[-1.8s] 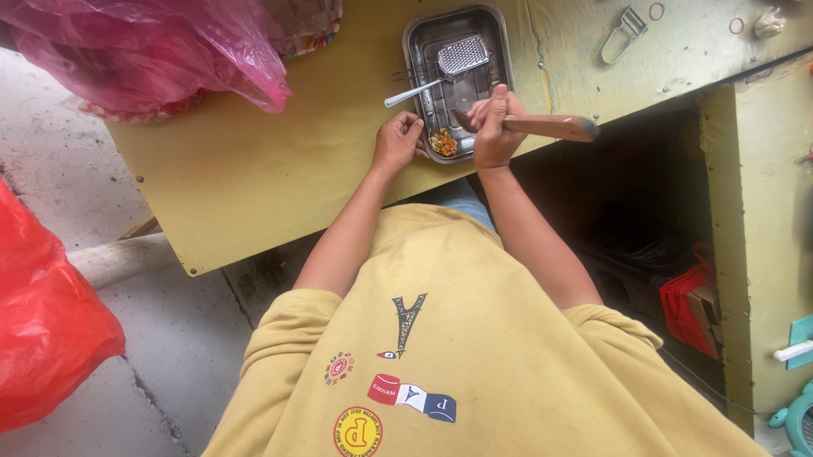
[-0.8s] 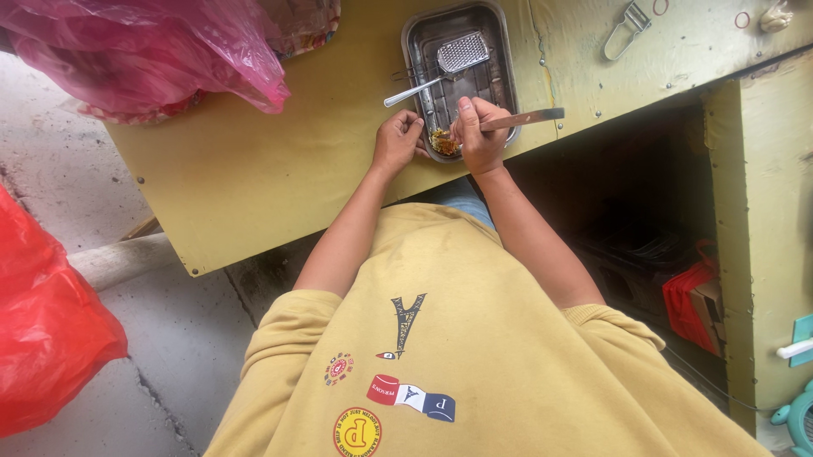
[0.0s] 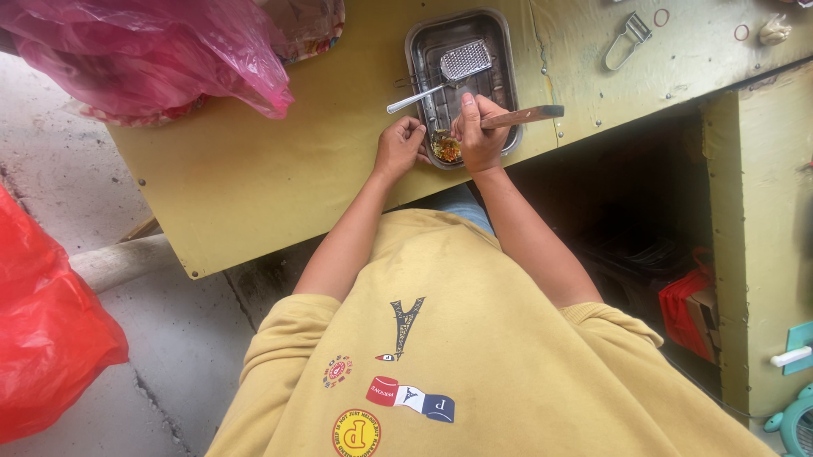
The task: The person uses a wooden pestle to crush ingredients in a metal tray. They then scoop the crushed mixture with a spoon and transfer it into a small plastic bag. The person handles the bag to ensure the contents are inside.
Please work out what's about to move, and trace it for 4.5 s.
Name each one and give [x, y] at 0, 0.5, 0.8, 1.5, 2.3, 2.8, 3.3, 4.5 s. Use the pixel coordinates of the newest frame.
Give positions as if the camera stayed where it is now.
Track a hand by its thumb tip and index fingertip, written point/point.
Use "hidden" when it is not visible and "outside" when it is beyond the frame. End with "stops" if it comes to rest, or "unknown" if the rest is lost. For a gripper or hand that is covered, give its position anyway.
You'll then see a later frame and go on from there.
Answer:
wooden spatula: [502, 119] [502, 116] [498, 113] [427, 200] [503, 130] [460, 163] [464, 159] [428, 210]
right hand: [468, 95]/[468, 127] [470, 88]/[470, 120] [467, 87]/[467, 118] [410, 166]/[430, 171] [466, 102]/[465, 131] [442, 130]/[451, 152] [453, 123]/[460, 136] [412, 172]/[429, 177]

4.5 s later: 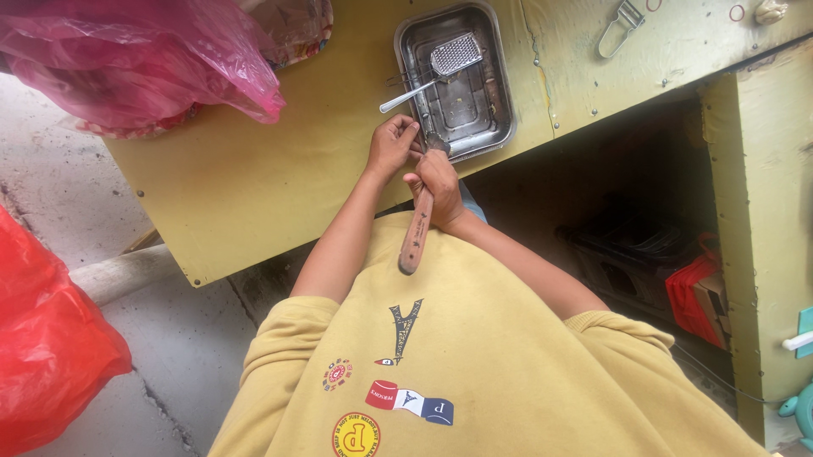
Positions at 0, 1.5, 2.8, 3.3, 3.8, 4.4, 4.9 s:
rectangular metal tray: [455, 81] [444, 68] [446, 42] [467, 54] [536, 41] [555, 32] [558, 32]
wooden spatula: [423, 207] [564, 122] [600, 78] [624, 121] [663, 85] [643, 11] [639, 17]
left hand: [416, 123]/[417, 127] [415, 119]/[418, 123] [447, 97]/[442, 95] [464, 106]/[463, 112] [530, 96]/[526, 102] [545, 78]/[539, 96] [565, 77]/[560, 97]
right hand: [405, 169]/[422, 173] [561, 104]/[543, 109] [569, 62]/[572, 68] [620, 99]/[609, 102] [687, 84]/[659, 86] outside/[642, 10] [648, 46]/[641, 54]

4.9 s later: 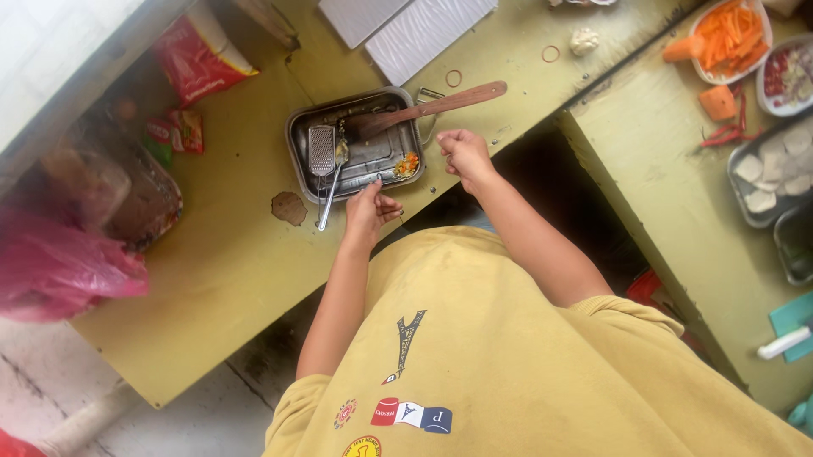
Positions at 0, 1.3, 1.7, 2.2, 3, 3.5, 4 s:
clear plastic bag of pale powder: hidden outside outside [610, 77] [352, 209] [318, 211] [325, 202]
left hand: [376, 181]/[377, 200] [646, 81]/[636, 100] [611, 83]/[602, 105] [504, 134]/[501, 129] [321, 213]/[334, 203] [269, 236]/[277, 215] [271, 215]/[287, 201]
right hand: [439, 135]/[441, 140] outside outside [676, 56]/[670, 62] [376, 179]/[372, 176] [338, 202]/[332, 204] [358, 199]/[364, 198]

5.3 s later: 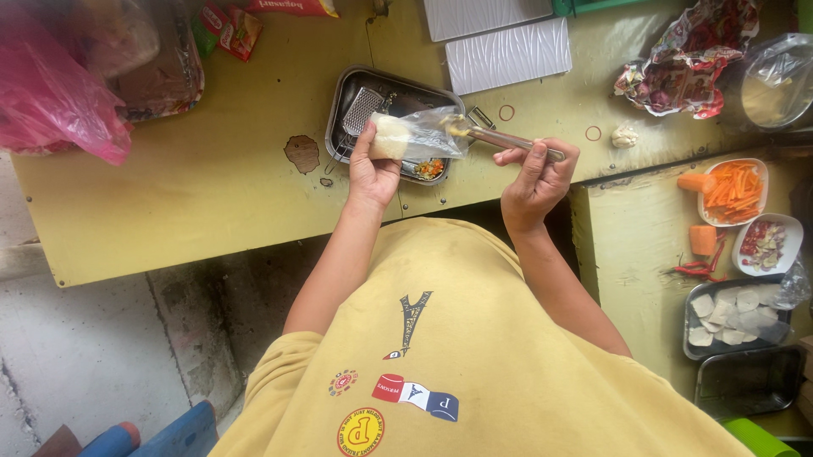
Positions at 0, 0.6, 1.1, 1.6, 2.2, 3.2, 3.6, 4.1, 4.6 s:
long metal spoon: [506, 140] [468, 138] [456, 138] [461, 139] [466, 137] [448, 148] [448, 146] [449, 146] [477, 156]
clear plastic bag of pale powder: [413, 135] [413, 137] [411, 137] [410, 138] [389, 144] [400, 150] [400, 148] [393, 148] [367, 144]
left hand: [370, 126]/[375, 118] [380, 127]/[373, 114] [380, 130]/[369, 114] [375, 131]/[365, 116] [351, 138]/[347, 126] [362, 144]/[359, 134] [360, 144]/[368, 138] [353, 141]/[364, 138] [325, 136]/[339, 131]
right hand: [539, 148]/[538, 147] [499, 138]/[498, 135] [490, 135]/[490, 133] [499, 133]/[494, 132] [504, 132]/[501, 132] [479, 139]/[476, 139] [481, 138]/[477, 138] [487, 139]/[482, 144] [514, 160]/[510, 161]

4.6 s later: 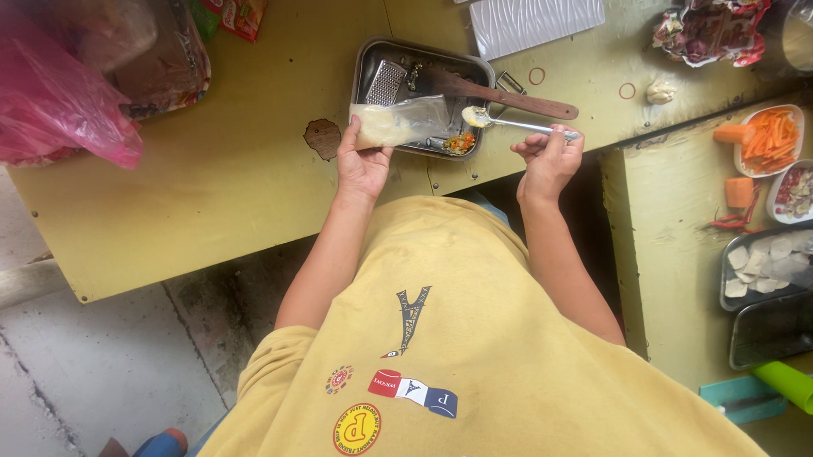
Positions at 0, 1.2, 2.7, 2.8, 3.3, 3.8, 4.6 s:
long metal spoon: [521, 126] [485, 126] [423, 131] [410, 128] [429, 91] [422, 85] [446, 111]
clear plastic bag of pale powder: [396, 123] [373, 125] [364, 131] [351, 124] [290, 87] [189, 45] [196, 55]
left hand: [354, 118]/[364, 112] [333, 117]/[349, 110] [327, 120]/[350, 116] [315, 114]/[338, 110] [264, 88]/[283, 84] [202, 54]/[223, 42] [321, 86]/[331, 101]
right hand: [559, 127]/[554, 128] [525, 129]/[519, 129] [456, 131]/[455, 127] [445, 127]/[443, 124] [476, 89]/[469, 87] [468, 80]/[462, 82] [494, 127]/[485, 124]

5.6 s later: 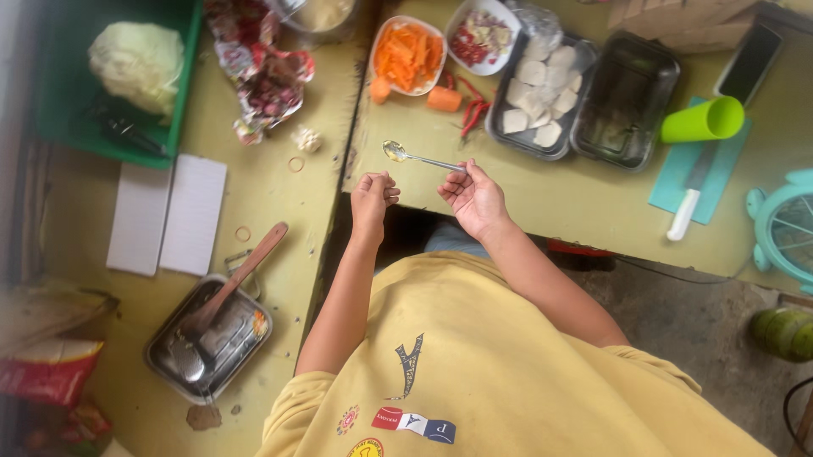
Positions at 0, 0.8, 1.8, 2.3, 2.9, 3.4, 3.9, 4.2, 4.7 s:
long metal spoon: [426, 160] [550, 159] [585, 158] [556, 161] [553, 161] [557, 153] [557, 150] [551, 151] [536, 151]
small crumpled plastic bag of white powder: [539, 25] [572, 4] [514, 92] [492, 142] [499, 149] [501, 144] [495, 148] [500, 143] [503, 145]
left hand: [384, 173]/[388, 182] [533, 19]/[547, 1] [479, 120]/[470, 121] [475, 158]/[467, 150] [477, 151]/[476, 151] [486, 157]/[485, 148] [481, 163]/[474, 155] [485, 160]/[479, 150] [491, 160]/[491, 152]
right hand: [473, 162]/[463, 168] [586, 185]/[575, 183] [619, 186]/[605, 183] [598, 174]/[580, 177] [595, 155]/[581, 163] [602, 151]/[587, 157] [601, 146]/[586, 154] [589, 146]/[578, 154] [571, 143]/[561, 150]

